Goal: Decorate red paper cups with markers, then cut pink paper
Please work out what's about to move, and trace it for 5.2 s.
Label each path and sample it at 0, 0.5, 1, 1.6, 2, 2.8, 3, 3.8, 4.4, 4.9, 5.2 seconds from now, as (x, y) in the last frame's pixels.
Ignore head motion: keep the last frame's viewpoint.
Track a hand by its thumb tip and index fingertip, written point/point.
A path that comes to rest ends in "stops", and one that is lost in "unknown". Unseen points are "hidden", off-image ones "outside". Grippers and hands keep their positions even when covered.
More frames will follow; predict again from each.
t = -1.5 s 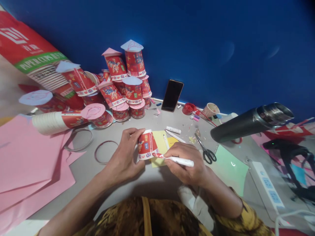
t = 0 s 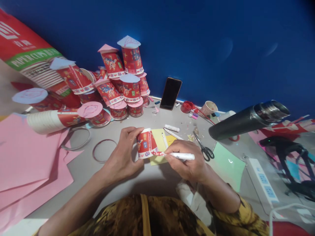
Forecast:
white marker with red tip: (176, 155) (178, 152) (174, 154) (177, 154) (178, 152) (173, 143) (172, 137) (170, 149) (171, 149) (173, 148) (174, 148)
left hand: (139, 155)/(146, 130) (139, 155)/(145, 130) (140, 155)/(146, 131) (140, 156)/(146, 131) (143, 152)/(144, 128) (140, 156)/(138, 131) (147, 151)/(141, 129) (140, 154)/(144, 131) stops
right hand: (166, 153)/(166, 158) (168, 151)/(166, 157) (168, 152)/(166, 158) (169, 152)/(168, 159) (168, 151)/(166, 154) (165, 144)/(166, 146) (167, 137)/(167, 138) (165, 150)/(164, 152) (165, 151)/(164, 154) (166, 150)/(166, 152) (167, 150)/(167, 151)

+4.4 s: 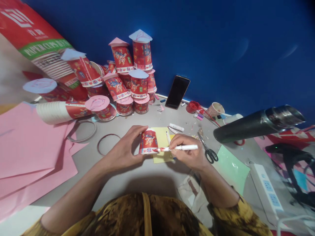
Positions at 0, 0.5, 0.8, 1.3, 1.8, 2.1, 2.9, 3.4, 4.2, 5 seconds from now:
white marker with red tip: (177, 148) (179, 147) (180, 147) (179, 146) (180, 147) (178, 148) (178, 147) (179, 145) (173, 156) (173, 155)
right hand: (171, 150)/(170, 153) (172, 148)/(172, 151) (172, 148)/(173, 150) (173, 148)/(172, 149) (173, 148)/(172, 150) (172, 148)/(172, 150) (172, 149)/(171, 150) (173, 145)/(172, 147) (164, 154)/(163, 159) (165, 153)/(164, 158)

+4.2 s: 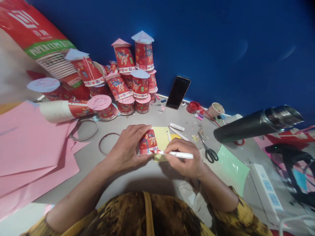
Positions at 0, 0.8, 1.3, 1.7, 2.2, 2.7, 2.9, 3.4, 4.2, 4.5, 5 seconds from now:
red patterned paper cup: (148, 143) (149, 142) (149, 143) (149, 143) (149, 142) (149, 142) (149, 137) (151, 137) (168, 122) (171, 120) (155, 121)
white marker with red tip: (174, 154) (174, 153) (175, 153) (175, 153) (177, 150) (180, 147) (181, 139) (170, 144) (191, 124) (193, 125) (191, 122)
left hand: (151, 151)/(153, 127) (152, 151)/(153, 128) (151, 151)/(153, 128) (151, 151)/(154, 128) (151, 151)/(153, 128) (151, 149)/(153, 127) (150, 146)/(149, 124) (150, 148)/(147, 122) (160, 138)/(148, 111) (178, 132)/(159, 107) (153, 126)/(147, 106)
right hand: (166, 153)/(164, 157) (166, 151)/(165, 156) (167, 151)/(166, 156) (167, 151)/(166, 156) (169, 149)/(168, 153) (170, 146)/(169, 147) (174, 141)/(171, 138) (164, 146)/(159, 145) (181, 127)/(185, 123) (184, 126)/(186, 122) (199, 116)/(188, 120)

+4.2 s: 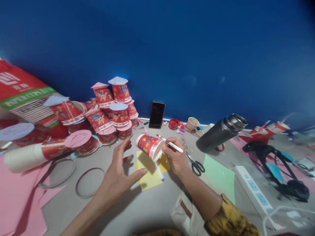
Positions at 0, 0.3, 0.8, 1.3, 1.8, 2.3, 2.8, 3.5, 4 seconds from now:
red patterned paper cup: (150, 146) (152, 144) (138, 147) (139, 147) (141, 149) stops
white marker with red tip: (170, 144) (172, 144) (170, 142) (168, 153) (166, 158) stops
left hand: (142, 164)/(130, 140) (159, 154)/(140, 133) (136, 153)/(129, 134) (136, 156)/(136, 134) (139, 158)/(139, 136) (140, 158)/(139, 136) (140, 158)/(139, 136) stops
right hand: (162, 149)/(166, 144) (163, 147)/(167, 142) (175, 136)/(169, 140) (163, 151)/(164, 154) (160, 158)/(160, 158) stops

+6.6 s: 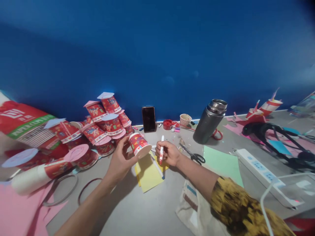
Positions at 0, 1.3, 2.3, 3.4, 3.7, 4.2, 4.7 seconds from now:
white marker with red tip: (162, 149) (161, 154) (159, 156) (158, 155) (158, 157) (158, 154) (156, 158)
left hand: (141, 152)/(132, 138) (144, 157)/(133, 141) (141, 157)/(131, 143) (132, 150)/(138, 145) (142, 158)/(131, 141) (144, 160)/(131, 142) (148, 161)/(134, 143)
right hand: (155, 143)/(162, 150) (154, 146)/(161, 153) (153, 152)/(154, 156) (152, 152)/(158, 155) (152, 152)/(155, 156) (151, 147)/(159, 153) (149, 152)/(156, 156)

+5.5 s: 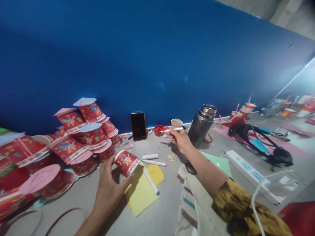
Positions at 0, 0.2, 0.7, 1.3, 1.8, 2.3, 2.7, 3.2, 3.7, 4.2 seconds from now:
red patterned paper cup: (127, 163) (128, 163) (127, 162) (129, 163) (129, 162) (130, 163) (130, 163) (132, 162) (130, 163) (129, 171)
white marker with red tip: (173, 130) (176, 130) (173, 136) (172, 138) (172, 137) (172, 139) (173, 138) (172, 140) (172, 145) (172, 145)
left hand: (135, 170)/(119, 157) (134, 171)/(120, 157) (131, 168)/(119, 155) (131, 169)/(120, 154) (132, 170)/(120, 155) (133, 170)/(121, 155) (132, 170)/(120, 155) (132, 174)/(121, 155) (131, 176)/(123, 152) (128, 186)/(123, 161)
right hand: (167, 129)/(169, 129) (169, 130)/(170, 128) (173, 139)/(172, 135) (173, 141)/(173, 137) (171, 141)/(173, 138) (169, 142)/(173, 137) (168, 140)/(175, 134) (168, 141)/(171, 138) (154, 186)/(152, 181) (152, 192)/(155, 194)

